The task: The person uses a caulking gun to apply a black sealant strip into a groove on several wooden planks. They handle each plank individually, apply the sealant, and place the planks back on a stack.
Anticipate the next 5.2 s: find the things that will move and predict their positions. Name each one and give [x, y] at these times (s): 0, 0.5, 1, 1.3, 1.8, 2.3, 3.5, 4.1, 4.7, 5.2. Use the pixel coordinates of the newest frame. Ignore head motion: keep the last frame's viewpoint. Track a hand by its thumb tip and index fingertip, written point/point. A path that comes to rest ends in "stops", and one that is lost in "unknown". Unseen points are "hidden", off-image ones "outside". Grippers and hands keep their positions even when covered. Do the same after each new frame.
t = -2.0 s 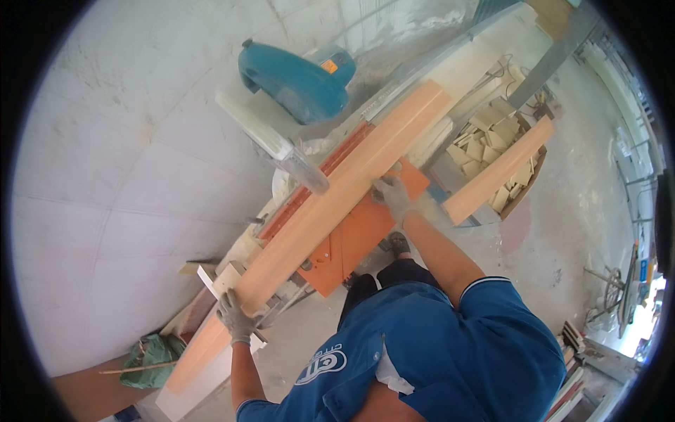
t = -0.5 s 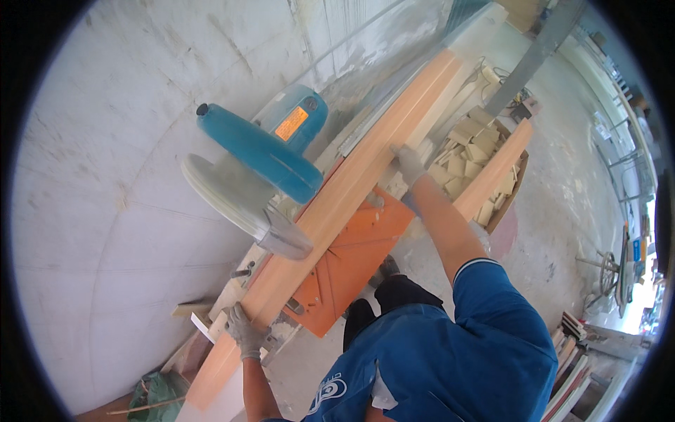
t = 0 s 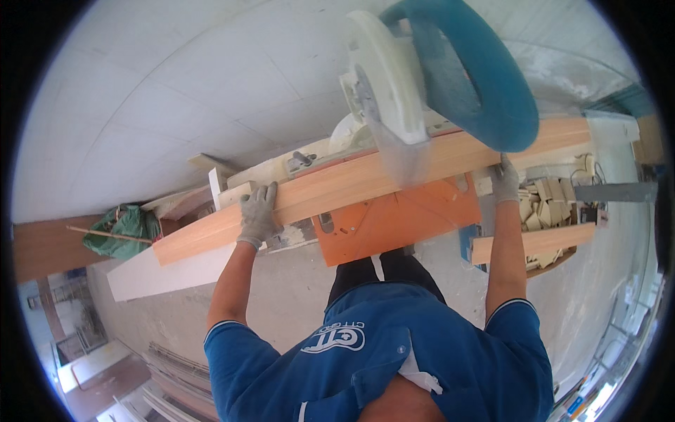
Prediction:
wood-grain door frame planks: [374, 177] [360, 178] [318, 190] [347, 179] [351, 173] [358, 172] [404, 226] [499, 166] [503, 144] [498, 148]
teal miter saw head: [438, 84] [438, 84] [411, 85] [433, 106] [424, 163] [429, 95] [414, 81] stops
left hand: [278, 223]/[274, 183] [287, 217]/[280, 180] [299, 206]/[287, 175] [292, 213]/[280, 173] [286, 211]/[277, 173] [266, 221]/[265, 181] [302, 267]/[309, 230] [450, 205]/[462, 170] [460, 170]/[460, 136] [367, 182]/[362, 172]
right hand: [503, 154]/[497, 151] [531, 2]/[504, 18] outside/[450, 19] [488, 28]/[469, 63] [478, 191]/[454, 185] [503, 8]/[471, 42] [506, 209]/[503, 202] [551, 154]/[549, 151] [550, 140]/[551, 151] [594, 137]/[592, 136]

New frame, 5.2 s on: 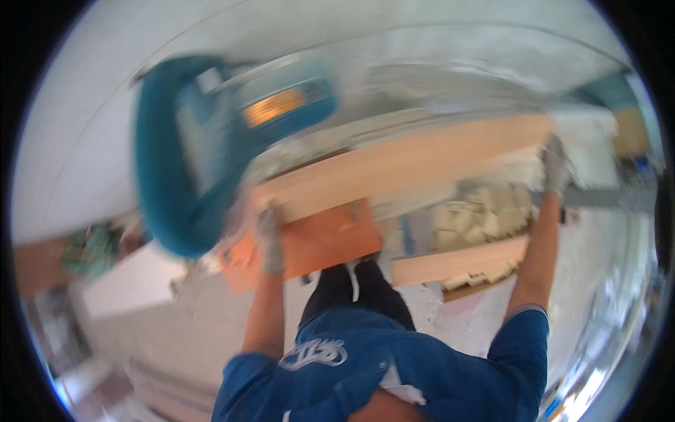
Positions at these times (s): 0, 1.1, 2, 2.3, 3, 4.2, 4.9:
wood-grain door frame planks: [406, 164] [445, 153] [464, 297] [469, 318] [494, 249] [496, 258] [533, 333]
short wood-grain plank: [464, 262] [464, 262] [464, 262] [464, 262] hidden [485, 270] [533, 302]
left hand: [263, 212]/[263, 201] [229, 205]/[236, 199] [267, 291]/[271, 283] [295, 311]/[300, 304] [347, 256]/[345, 254] [344, 251]/[338, 248] [517, 225]/[498, 222]
right hand: [548, 136]/[548, 134] [542, 112]/[539, 116] [566, 263]/[560, 263] [565, 282]/[560, 281] [561, 220]/[555, 222] [559, 232]/[557, 229] [563, 350]/[554, 351]

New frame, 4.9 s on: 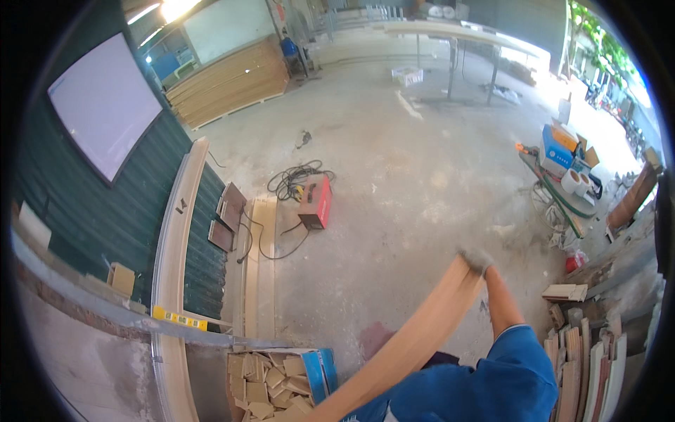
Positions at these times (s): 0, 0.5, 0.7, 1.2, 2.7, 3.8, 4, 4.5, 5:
wood-grain door frame planks: [395, 357] [393, 257] [380, 210] [364, 140] [332, 65] [349, 47] [358, 44] [380, 34] [401, 29]
short wood-grain plank: [360, 336] [403, 268] [387, 220] [365, 146] hidden hidden hidden hidden hidden
left hand: [245, 401]/[255, 402] [245, 305]/[250, 314] [241, 240]/[247, 251] [264, 152]/[267, 160] [287, 69]/[289, 75] [349, 36]/[349, 39] [363, 30]/[363, 33] [392, 17]/[394, 19] [412, 12]/[416, 14]
right hand: [456, 246]/[463, 252] [483, 179]/[488, 190] [482, 157]/[486, 170] [455, 116]/[463, 131] [381, 56]/[389, 62] [363, 57]/[363, 63] [359, 60]/[359, 65] [356, 54]/[357, 61] [358, 46]/[361, 52]

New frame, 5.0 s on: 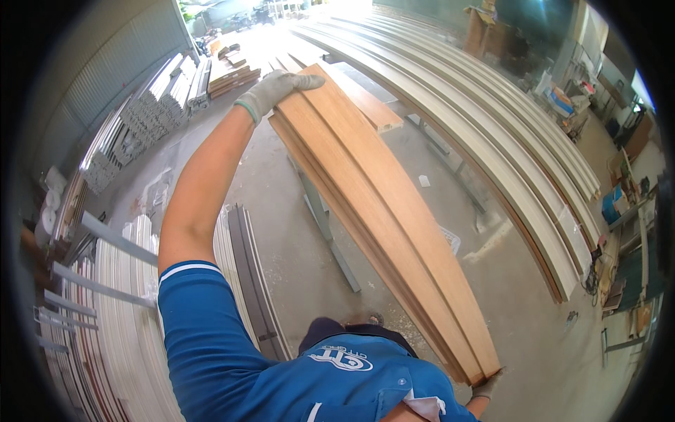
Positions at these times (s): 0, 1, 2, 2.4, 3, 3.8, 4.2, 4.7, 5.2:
wood-grain door frame planks: [395, 222] [381, 76] [367, 85] [367, 94] [369, 93] [365, 82] [370, 86] stops
stepped wood-grain plank: [322, 140] [322, 140] [322, 140] [322, 140] [322, 140] [322, 140] [322, 140] [327, 128] [321, 115]
left hand: [322, 81]/[311, 88] [289, 7]/[293, 15] [307, 39]/[308, 43] [294, 44]/[298, 44] [297, 41]/[303, 47] [298, 40]/[303, 46] [276, 58]/[284, 64] [278, 62]/[284, 66] [278, 64]/[283, 67]
right hand: [507, 367]/[493, 359] [546, 232]/[543, 244] [471, 140]/[479, 157] [419, 106]/[437, 138] [439, 125]/[448, 153] [458, 150]/[471, 184] [390, 179]/[400, 196] [366, 145]/[379, 162] [394, 175]/[403, 187]

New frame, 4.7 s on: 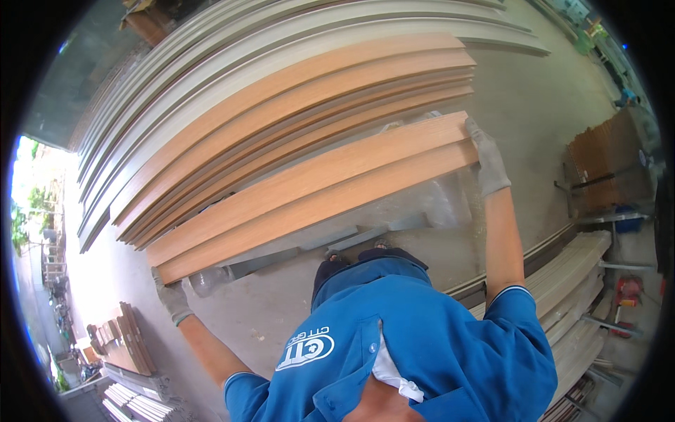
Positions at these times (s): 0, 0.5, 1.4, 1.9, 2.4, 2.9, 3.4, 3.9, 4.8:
stepped wood-grain plank: [314, 192] [294, 197] [223, 234] stops
black rubber seal strip: hidden hidden [184, 210] [184, 210] [184, 210] [184, 210] [232, 198] [212, 246] [235, 261]
left hand: [151, 269]/[156, 259] [158, 268]/[161, 259] [219, 341]/[225, 338] [203, 359]/[209, 358] [184, 348]/[187, 348] [140, 303]/[143, 304] [139, 235]/[143, 226] [140, 283]/[143, 286] [172, 312]/[181, 312]
right hand: [473, 122]/[465, 122] [481, 114]/[473, 114] [202, 311]/[198, 305] [209, 290]/[213, 286] [171, 261]/[178, 257] [224, 160]/[228, 157] [182, 208]/[186, 203] [142, 258]/[142, 256] [179, 321]/[188, 318]

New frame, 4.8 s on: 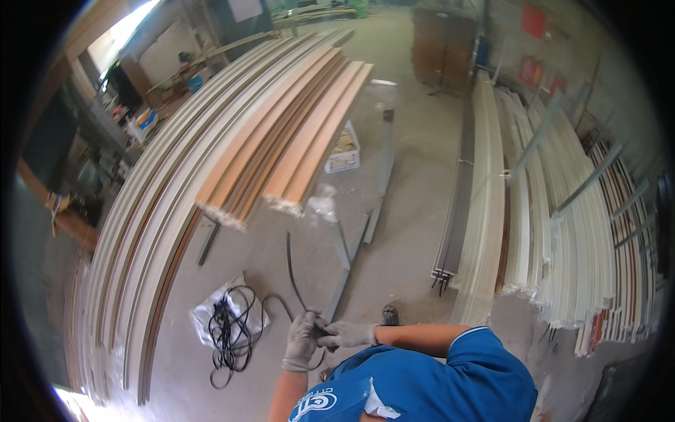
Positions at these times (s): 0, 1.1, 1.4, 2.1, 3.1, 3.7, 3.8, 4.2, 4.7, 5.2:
black rubber seal strip: [311, 322] [352, 288] [354, 288] [378, 284] [328, 236] [347, 234] [363, 251] [363, 217] [367, 189] [317, 208]
blue utility knife: hidden hidden hidden [403, 278] [374, 277] [373, 267] [373, 244] [381, 158] [388, 100] [385, 71]
left hand: [308, 314]/[317, 312] [344, 281]/[347, 286] [335, 287]/[336, 293] [350, 284]/[359, 282] [277, 257]/[276, 248] [291, 247]/[292, 237] [307, 254]/[309, 242] [326, 216]/[321, 206] [353, 179]/[344, 176] [283, 204]/[272, 197]
right hand: [321, 344]/[325, 340] [423, 307]/[429, 304] [428, 311]/[433, 308] [429, 260]/[429, 264] [369, 287]/[374, 278] [361, 264]/[362, 261] [370, 235]/[361, 236] [373, 151]/[367, 151] [375, 102]/[371, 102] [374, 65]/[370, 65]

